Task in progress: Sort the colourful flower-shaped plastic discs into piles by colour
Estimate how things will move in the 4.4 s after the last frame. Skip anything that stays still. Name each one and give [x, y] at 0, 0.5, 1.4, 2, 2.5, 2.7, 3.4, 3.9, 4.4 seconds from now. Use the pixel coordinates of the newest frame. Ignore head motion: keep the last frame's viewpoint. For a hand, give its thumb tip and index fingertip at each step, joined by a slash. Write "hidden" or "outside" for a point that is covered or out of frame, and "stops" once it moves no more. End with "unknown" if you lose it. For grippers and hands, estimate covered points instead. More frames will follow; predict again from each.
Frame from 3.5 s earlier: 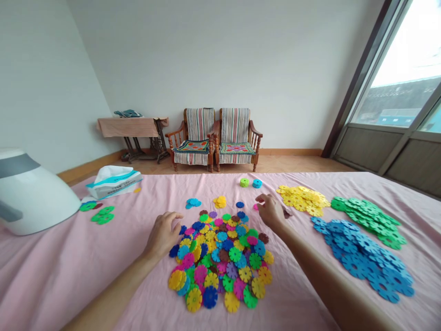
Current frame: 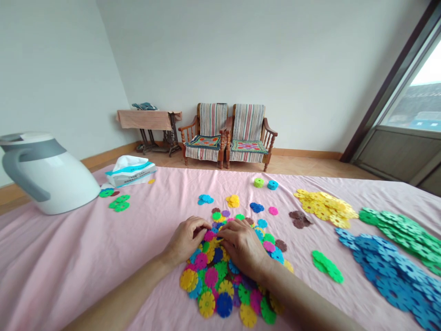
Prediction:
dark blue flower disc: [219, 238] [253, 207] [256, 208] hidden hidden hidden hidden hidden hidden
large blue flower disc: hidden hidden hidden [210, 237] [213, 239] [214, 239] [290, 217] [350, 241] [350, 241]
right hand: [222, 240]/[216, 241] [255, 204]/[257, 206] [234, 224]/[230, 225] [224, 241]/[212, 231] [216, 248]/[210, 239] [214, 249]/[206, 240] [290, 217]/[281, 214] [276, 227]/[266, 230] [203, 303]/[201, 262]

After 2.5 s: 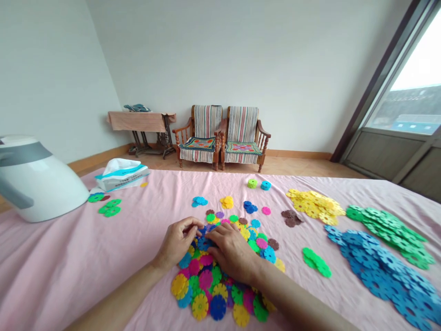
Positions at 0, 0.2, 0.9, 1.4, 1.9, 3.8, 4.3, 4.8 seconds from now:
large blue flower disc: [205, 240] [205, 241] [279, 216] [334, 237] stops
right hand: [209, 249]/[204, 241] [207, 251]/[200, 243] [281, 216]/[273, 214] [268, 226]/[259, 230] [196, 306]/[194, 265] [240, 246]/[229, 241] [230, 233]/[223, 233] [232, 223]/[229, 218]

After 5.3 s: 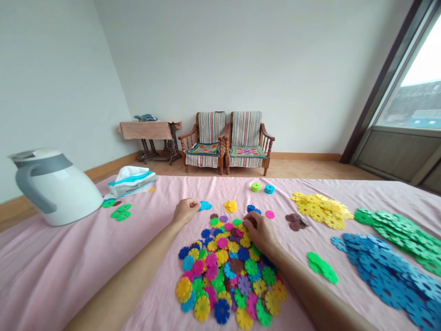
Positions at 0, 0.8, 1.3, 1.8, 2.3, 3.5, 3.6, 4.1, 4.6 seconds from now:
heap of mixed-colour flower discs: [230, 271] [230, 271] [230, 271] [230, 271] [230, 271] [230, 271] [230, 271] [235, 269] [240, 267]
light blue flower disc: [188, 263] [191, 257] [197, 211] [199, 209] [199, 209] hidden hidden hidden hidden
yellow flower disc: [194, 254] [194, 254] [194, 254] [199, 245] [202, 233] [225, 204] stops
left hand: [202, 205]/[200, 207] [190, 264]/[194, 260] [199, 213]/[198, 213] [198, 250]/[202, 237] [206, 239]/[210, 236] [213, 235]/[217, 223] [200, 271]/[210, 232] unknown

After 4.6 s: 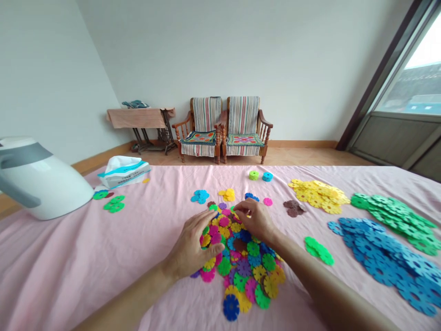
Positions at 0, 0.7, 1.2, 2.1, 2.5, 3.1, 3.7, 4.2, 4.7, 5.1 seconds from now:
heap of mixed-colour flower discs: [238, 256] [235, 259] [237, 256] [237, 256] [237, 256] [233, 258] [230, 262] stops
pink flower disc: hidden [222, 220] [222, 221] [266, 201] stops
brown flower disc: hidden hidden hidden hidden hidden hidden [246, 217] [246, 217] [274, 201] [285, 201]
left hand: [224, 249]/[218, 213] [222, 247]/[219, 217] [221, 244]/[220, 220] [220, 245]/[221, 221] [217, 234]/[217, 214] [231, 226]/[231, 209] [222, 215]/[224, 211] [217, 226]/[222, 217] [209, 228]/[215, 222] [206, 227]/[213, 224]
right hand: [237, 212]/[234, 213] [219, 228]/[220, 220] [220, 226]/[220, 224] [270, 198]/[266, 200] [244, 206]/[241, 205] [228, 225]/[222, 215] [255, 212]/[247, 209] [245, 219]/[242, 220] [277, 198]/[274, 204] [284, 200]/[281, 199]

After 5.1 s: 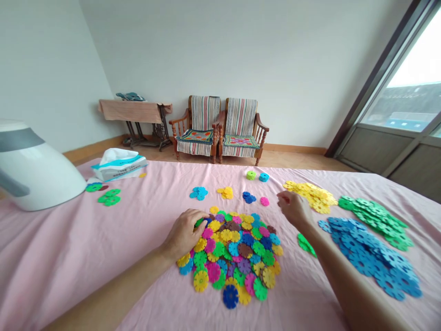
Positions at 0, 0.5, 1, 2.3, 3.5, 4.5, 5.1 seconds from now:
brown flower disc: [232, 226] [229, 225] [254, 203] hidden hidden hidden hidden
brown flower disc: [271, 229] [271, 229] [271, 229] [280, 211] hidden hidden hidden
brown flower disc: hidden hidden hidden [228, 224] [229, 224] [287, 205] hidden
right hand: [280, 199]/[277, 197] [236, 232]/[227, 225] [258, 203]/[253, 204] [280, 209]/[280, 211] [232, 230]/[227, 217] [289, 200]/[291, 208] [229, 234]/[218, 224]

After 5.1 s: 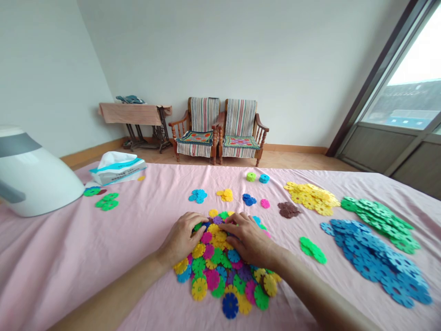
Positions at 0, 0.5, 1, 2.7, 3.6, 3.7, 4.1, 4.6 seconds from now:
brown flower disc: hidden [227, 229] [286, 205] hidden hidden hidden hidden hidden
brown flower disc: [246, 255] [246, 255] [246, 255] [292, 203] hidden hidden hidden hidden
brown flower disc: hidden hidden [233, 255] [233, 255] [232, 252] [232, 250] [273, 209] hidden
left hand: [205, 227]/[212, 222] [205, 227]/[213, 222] [205, 227]/[212, 223] [205, 227]/[212, 223] [204, 227]/[211, 223] [204, 226]/[211, 223] [204, 227]/[212, 223] [222, 261]/[227, 234]
right hand: [229, 239]/[217, 229] [230, 234]/[228, 233] [288, 204]/[284, 205] [292, 207]/[291, 209] [237, 260]/[230, 258] [235, 252]/[230, 257] [271, 204]/[268, 208] [255, 208]/[252, 210]

